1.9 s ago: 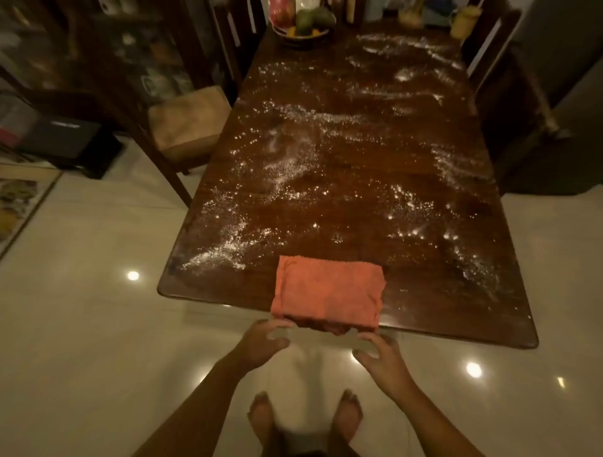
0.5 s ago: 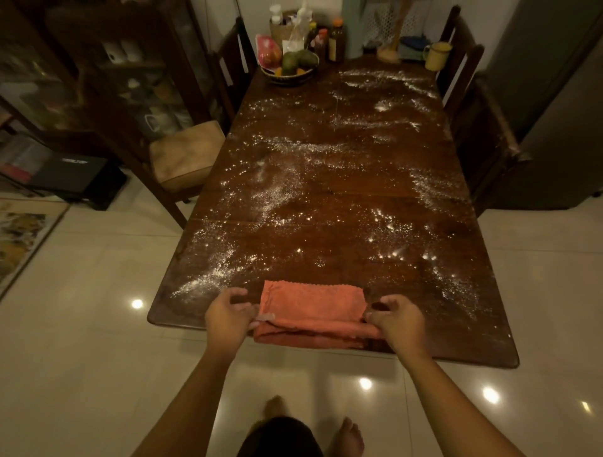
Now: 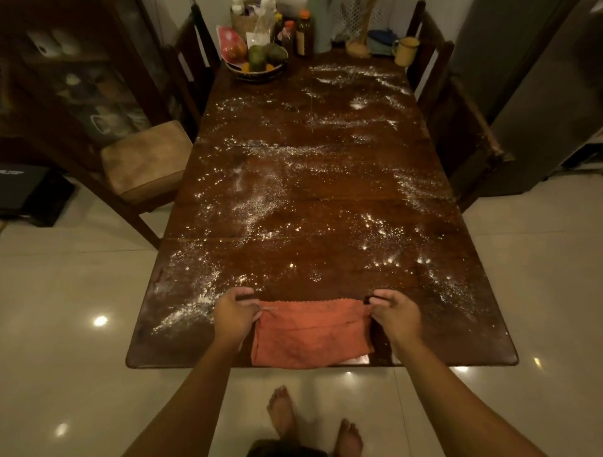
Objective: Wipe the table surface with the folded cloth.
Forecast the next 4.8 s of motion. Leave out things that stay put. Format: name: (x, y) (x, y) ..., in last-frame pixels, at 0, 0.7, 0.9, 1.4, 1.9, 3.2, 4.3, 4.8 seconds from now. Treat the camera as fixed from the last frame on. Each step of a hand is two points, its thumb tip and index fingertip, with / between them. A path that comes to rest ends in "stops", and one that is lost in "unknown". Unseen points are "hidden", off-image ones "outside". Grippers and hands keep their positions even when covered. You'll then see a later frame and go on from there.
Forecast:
orange-red cleaning cloth: (312, 332) (308, 334) (307, 336) (338, 327) (343, 326) (350, 319) (479, 322) (469, 290)
left hand: (257, 308)/(253, 294) (260, 337)/(249, 322) (260, 348)/(251, 336) (325, 336)/(322, 331) (372, 336)/(367, 335) (315, 331)/(285, 306) (395, 314)/(376, 283) (394, 315)/(377, 283)
right hand: (371, 310)/(375, 295) (271, 317)/(255, 297) (267, 315)/(249, 302) (331, 302)/(322, 297) (348, 312)/(333, 303) (341, 351)/(327, 327) (479, 337)/(471, 303) (460, 295)/(461, 271)

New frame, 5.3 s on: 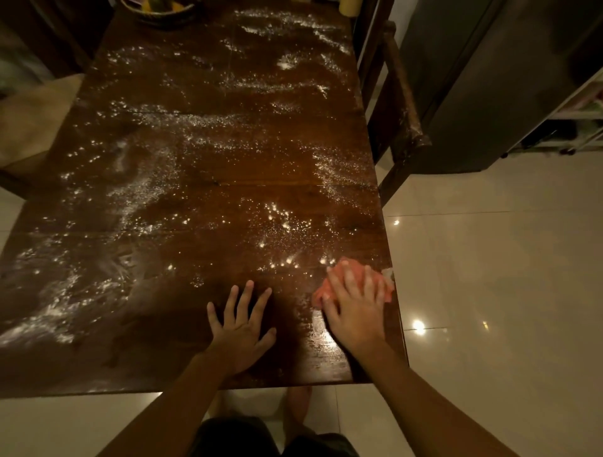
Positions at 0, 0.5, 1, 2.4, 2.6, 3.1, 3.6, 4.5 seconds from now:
orange-red cleaning cloth: (352, 285) (325, 285) (292, 277) (313, 273) (348, 307) (342, 251) (322, 209) (256, 183)
left hand: (276, 329)/(267, 288) (276, 324)/(258, 280) (232, 318)/(226, 282) (239, 322)/(236, 281) (283, 313)/(280, 273) (293, 315)/(291, 272) stops
right hand: (327, 295)/(330, 268) (301, 295)/(299, 272) (271, 290)/(269, 266) (302, 282)/(303, 261) (347, 311)/(340, 289) (341, 259)/(330, 236) (317, 213)/(314, 192) (241, 187)/(237, 169)

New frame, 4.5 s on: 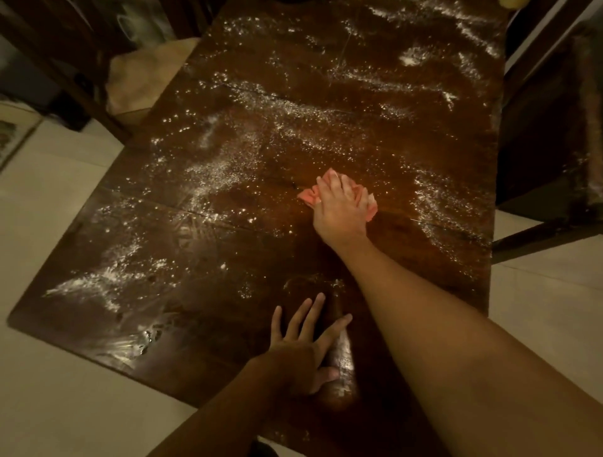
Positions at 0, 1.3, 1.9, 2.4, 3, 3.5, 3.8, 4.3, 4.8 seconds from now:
orange-red cleaning cloth: (338, 196) (361, 263) (272, 271) (357, 367) (271, 254) (263, 228) (259, 222) (286, 159) (231, 154)
left hand: (336, 370)/(352, 317) (244, 354)/(240, 312) (164, 352)/(166, 312) (174, 352)/(176, 312) (162, 363)/(165, 314) (129, 357)/(144, 318) (183, 317)/(196, 278) (223, 294)/(228, 263) (222, 296)/(226, 263)
right hand: (321, 197)/(322, 174) (343, 266)/(349, 237) (254, 276)/(244, 256) (341, 363)/(352, 336) (252, 256)/(260, 235) (248, 234)/(251, 210) (256, 234)/(242, 214) (279, 168)/(273, 147) (228, 163)/(215, 150)

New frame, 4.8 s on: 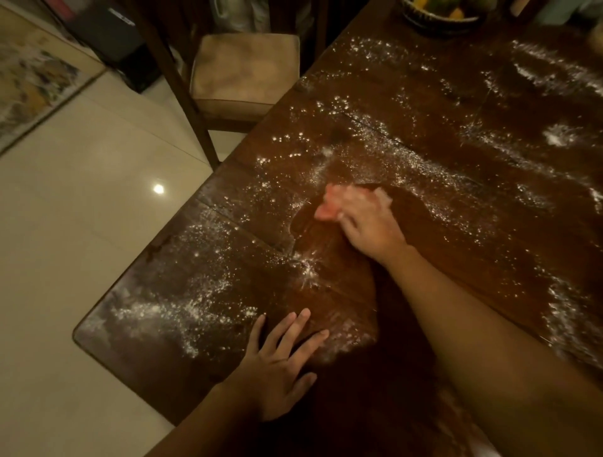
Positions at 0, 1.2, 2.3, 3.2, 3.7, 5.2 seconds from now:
orange-red cleaning cloth: (346, 204) (205, 190) (134, 318) (322, 280) (331, 226) (182, 357)
left hand: (313, 373)/(318, 330) (314, 369)/(320, 327) (31, 375)/(18, 333) (179, 321)/(170, 270) (178, 324)/(171, 267) (151, 350)/(155, 269)
right hand: (341, 213)/(328, 193) (190, 202)/(176, 200) (138, 335)/(104, 319) (302, 280)/(315, 252) (309, 225)/(334, 204) (195, 374)/(161, 353)

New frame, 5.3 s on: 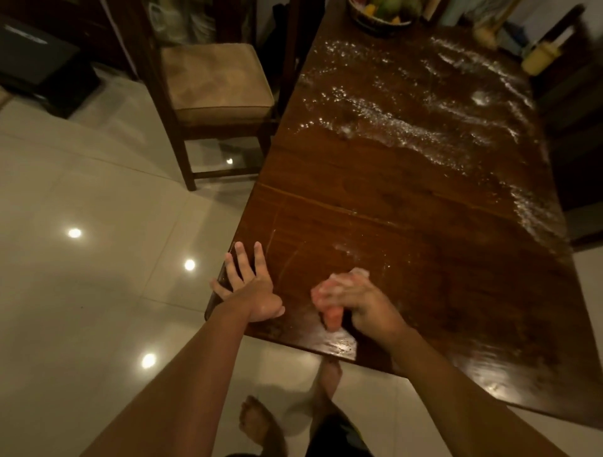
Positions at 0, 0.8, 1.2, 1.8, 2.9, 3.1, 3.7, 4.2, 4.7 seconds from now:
orange-red cleaning cloth: (334, 299) (258, 270) (291, 255) (310, 316) (329, 244) (384, 317) (404, 360) (382, 314) (451, 300)
left hand: (278, 311)/(255, 245) (241, 307)/(221, 247) (262, 292)/(237, 248) (252, 303)/(238, 271) (321, 324)/(295, 268) (309, 335)/(290, 267) (303, 335)/(304, 268) (317, 338)/(313, 271) (350, 326)/(334, 275)
right hand: (351, 306)/(320, 295) (270, 280)/(239, 274) (287, 269)/(265, 254) (312, 335)/(288, 320) (326, 259)/(311, 238) (388, 335)/(366, 320) (405, 389)/(381, 382) (373, 324)/(367, 297) (437, 302)/(444, 279)

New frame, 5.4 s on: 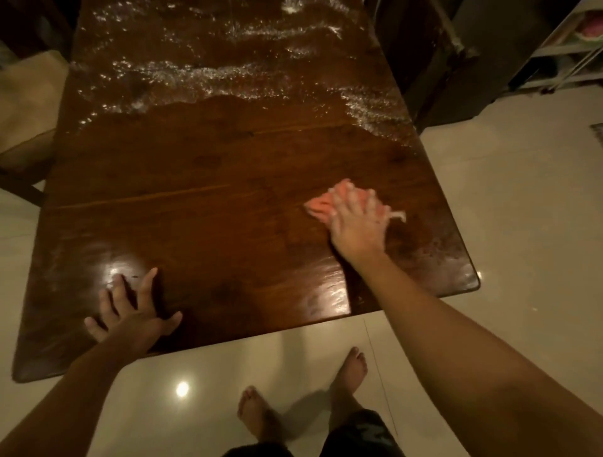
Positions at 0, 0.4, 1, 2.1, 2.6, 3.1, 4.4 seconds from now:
orange-red cleaning cloth: (345, 205) (381, 268) (423, 211) (366, 140) (369, 124) (361, 100) (306, 95)
left hand: (183, 311)/(153, 273) (218, 309)/(188, 270) (374, 230)/(359, 183) (365, 177)/(338, 143) (357, 141)/(339, 120) (384, 110)/(365, 85) (309, 100)/(299, 76)
right hand: (333, 215)/(333, 191) (377, 281)/(358, 264) (419, 218)/(411, 194) (359, 148)/(350, 130) (361, 133)/(350, 112) (444, 94)/(427, 106) (388, 7)/(398, 13)

